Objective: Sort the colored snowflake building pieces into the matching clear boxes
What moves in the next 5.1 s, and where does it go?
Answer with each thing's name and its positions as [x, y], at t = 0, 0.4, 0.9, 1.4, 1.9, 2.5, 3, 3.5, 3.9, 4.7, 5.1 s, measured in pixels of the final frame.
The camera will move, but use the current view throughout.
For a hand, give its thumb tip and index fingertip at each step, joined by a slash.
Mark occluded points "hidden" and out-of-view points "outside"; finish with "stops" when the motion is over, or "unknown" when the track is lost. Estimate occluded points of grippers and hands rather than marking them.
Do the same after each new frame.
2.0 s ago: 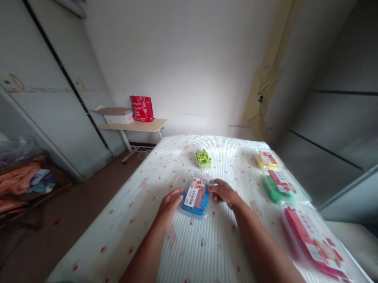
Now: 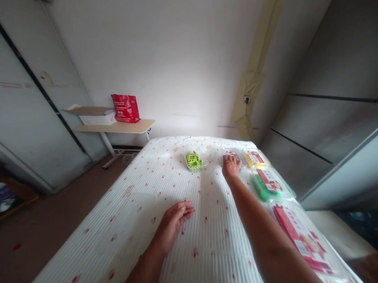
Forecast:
clear box of lime green pieces: [194, 161] [194, 161] [195, 169] [191, 210] stops
plain clear lid: hidden hidden [136, 210] [133, 213] [173, 193] [193, 205] [193, 208] stops
left hand: [186, 207]/[190, 205] [189, 208]/[192, 206] [147, 233]/[140, 212] [134, 232]/[138, 217] [146, 195]/[151, 193] [176, 202]/[173, 213] [179, 186]/[175, 193] [187, 182]/[184, 186] [186, 182]/[184, 187] [185, 195]/[187, 190] [186, 203]/[186, 196]
right hand: [227, 161]/[223, 158] [214, 164]/[210, 155] [198, 179]/[195, 180] [197, 235]/[195, 237] [201, 183]/[198, 172] [209, 184]/[204, 181] [206, 182]/[208, 189] [205, 184]/[209, 190] [205, 184]/[209, 191] [205, 201]/[205, 198] [205, 205]/[205, 201]

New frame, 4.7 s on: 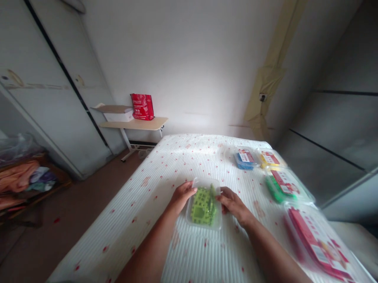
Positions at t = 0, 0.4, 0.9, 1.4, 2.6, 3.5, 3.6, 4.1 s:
clear box of lime green pieces: [204, 206] [204, 205] [204, 205] [211, 205] [259, 190] stops
plain clear lid: [205, 203] [205, 202] [204, 202] [212, 202] [262, 188] stops
left hand: [197, 189]/[199, 184] [198, 196]/[198, 190] [196, 195]/[196, 193] [202, 208]/[204, 199] [238, 184]/[237, 183] [217, 186]/[216, 187] [217, 186]/[216, 188] [226, 192]/[225, 193]
right hand: [216, 195]/[216, 193] [217, 199]/[216, 196] [217, 198]/[216, 196] [232, 195]/[230, 186] [286, 224]/[277, 216] [231, 226]/[227, 231] stops

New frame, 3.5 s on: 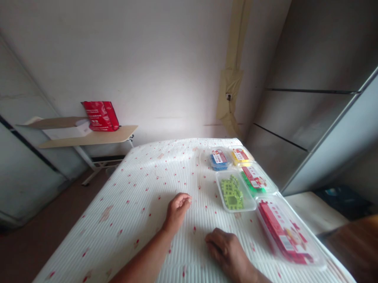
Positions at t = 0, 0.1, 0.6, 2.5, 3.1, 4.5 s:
clear box of blue pieces: [219, 160] [219, 160] [219, 160] [219, 160] hidden [151, 172]
clear box of lime green pieces: [233, 192] [233, 192] [233, 192] hidden [122, 176] [125, 176]
plain clear lid: [234, 189] [234, 189] [234, 189] hidden [121, 174] [123, 173]
left hand: [192, 199]/[191, 200] [191, 199]/[191, 200] [201, 203]/[201, 204] unknown
right hand: [209, 243]/[206, 248] [209, 240]/[205, 245] [209, 241]/[206, 246] [216, 161]/[217, 157] unknown

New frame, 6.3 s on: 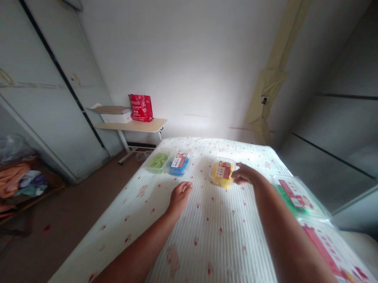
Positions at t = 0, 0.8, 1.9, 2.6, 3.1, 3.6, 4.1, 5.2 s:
clear box of yellow pieces: [223, 173] [149, 200] [138, 193] stops
clear box of dark green pieces: [295, 197] [295, 197] [272, 192] [176, 199] [166, 195] stops
clear box for red pieces: [331, 255] [331, 255] [331, 255] [331, 255] [331, 255] [331, 255] hidden [141, 260]
clear lid with red label: [335, 252] [335, 252] [335, 252] [335, 252] [335, 252] [335, 252] hidden [142, 253]
bunch of red building pieces: [324, 253] [324, 253] [324, 253] [324, 253] [324, 253] [324, 253] hidden [141, 265]
left hand: [193, 185]/[193, 187] [130, 205]/[126, 212] unknown
right hand: [232, 177]/[236, 165] [156, 211]/[174, 186] [281, 187]/[288, 188] [184, 192]/[184, 195] [174, 191]/[174, 190] unknown

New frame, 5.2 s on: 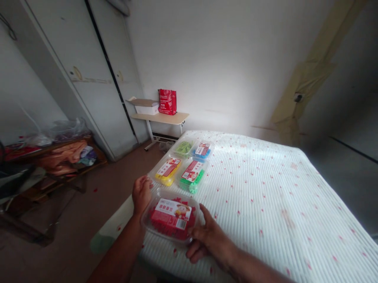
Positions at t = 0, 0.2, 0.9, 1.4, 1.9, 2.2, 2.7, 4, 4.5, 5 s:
clear box for red pieces: [172, 217] [169, 212] [175, 220] [226, 208] [234, 198] [226, 217] [180, 222] [178, 207] [183, 212] [250, 212]
clear lid with red label: [172, 212] [168, 208] [174, 216] [225, 205] [233, 195] [225, 213] [177, 219] [177, 204] [182, 208] [252, 210]
bunch of red building pieces: [172, 220] [169, 216] [176, 224] [229, 211] [236, 201] [230, 219] [182, 223] [178, 209] [182, 215] [247, 213]
left hand: [148, 179]/[146, 177] [143, 180]/[143, 179] [149, 196]/[149, 197] [205, 203]/[205, 203] [220, 203]/[213, 200] [205, 219]/[202, 208] [161, 237]/[158, 225] [210, 239]/[217, 233] [166, 207]/[160, 199] [228, 183]/[232, 178]
right hand: [188, 229]/[201, 208] [190, 217]/[201, 203] [199, 230]/[194, 209] [246, 200]/[242, 190] [248, 203]/[239, 198] [242, 237]/[238, 230] [191, 230]/[188, 220] [245, 211]/[242, 213] [201, 212]/[201, 201] [268, 224]/[257, 222]

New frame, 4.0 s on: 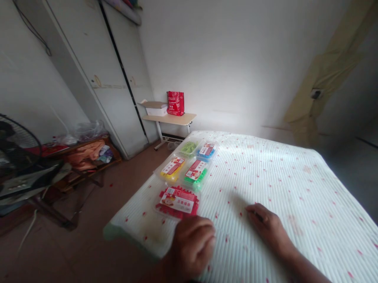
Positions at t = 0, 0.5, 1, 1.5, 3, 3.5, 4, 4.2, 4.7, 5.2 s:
clear box for red pieces: [178, 203] [183, 208] [249, 213] [247, 198] [229, 182] [230, 182] [231, 184] [234, 184] [234, 181] [245, 183]
clear lid with red label: [177, 200] [182, 205] [251, 211] [247, 197] [234, 177] [236, 177] [246, 174] [243, 178] [266, 186] [275, 186]
bunch of red building pieces: [178, 205] [182, 211] [245, 214] [244, 199] [228, 184] [229, 184] [231, 183] [233, 183] [233, 182] [249, 197]
left hand: [208, 236]/[214, 231] [168, 203]/[164, 195] [228, 183]/[233, 179] [229, 176]/[236, 173] [226, 178]/[234, 179] [227, 179]/[231, 174] [225, 178]/[231, 175] [225, 178]/[234, 177] [234, 178]/[228, 168] [245, 182]/[235, 166]
right hand: [248, 212]/[244, 214] [201, 210]/[202, 199] [268, 227]/[259, 225] [260, 200]/[255, 195] [236, 195]/[238, 199] [240, 195]/[239, 200] [252, 191]/[251, 194] [249, 192]/[248, 193] [293, 189]/[293, 194] [300, 191]/[298, 195]

